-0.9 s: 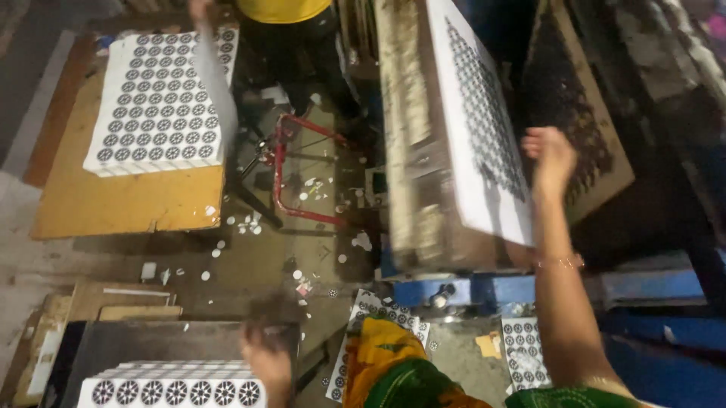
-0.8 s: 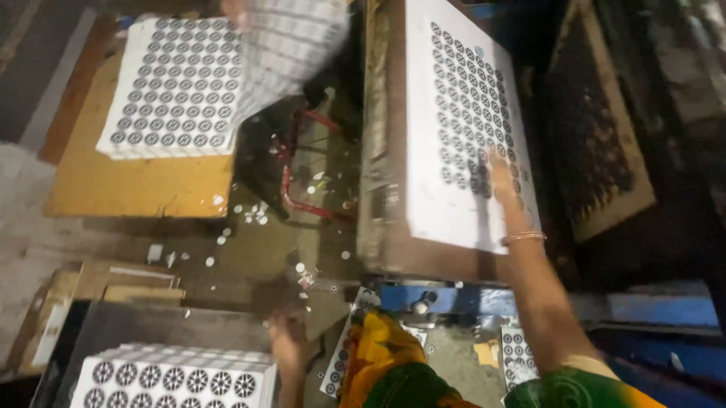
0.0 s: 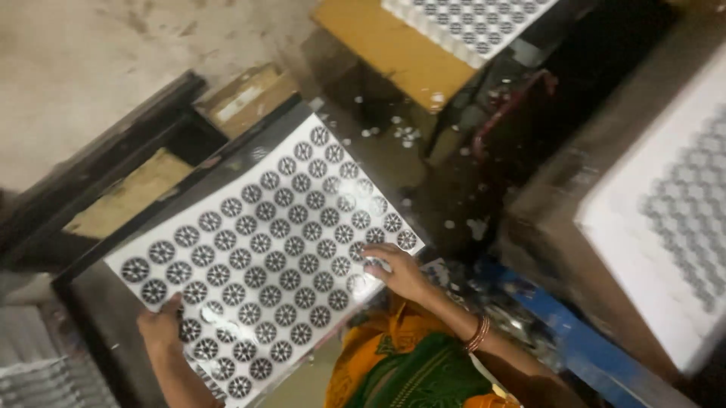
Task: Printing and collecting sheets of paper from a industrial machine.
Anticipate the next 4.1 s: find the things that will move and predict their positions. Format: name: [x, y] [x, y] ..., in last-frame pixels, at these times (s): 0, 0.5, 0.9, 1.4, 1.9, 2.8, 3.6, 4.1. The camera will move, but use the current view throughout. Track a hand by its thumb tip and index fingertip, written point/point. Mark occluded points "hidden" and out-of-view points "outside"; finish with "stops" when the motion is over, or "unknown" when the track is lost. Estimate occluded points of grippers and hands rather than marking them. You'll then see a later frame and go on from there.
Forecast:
white sheet printed with black wheel patterns: [263, 258] [258, 265] [259, 263] [301, 216] [301, 216] hidden hidden hidden
white sheet printed with black wheel patterns: [678, 215] hidden hidden hidden [663, 192] [241, 272] [263, 250] [277, 244]
left hand: [181, 296]/[173, 287] [155, 262]/[140, 252] [156, 250]/[141, 251] [390, 229]/[385, 213] [475, 235]/[480, 225] [151, 290]/[134, 292] [155, 249]/[151, 251] [141, 258]/[147, 266]
right hand: [368, 270]/[361, 255] [375, 276]/[372, 226] [383, 269]/[387, 233] outside/[711, 337] [557, 216]/[593, 203] [362, 280]/[359, 233] [379, 216]/[391, 220] [393, 211]/[398, 217]

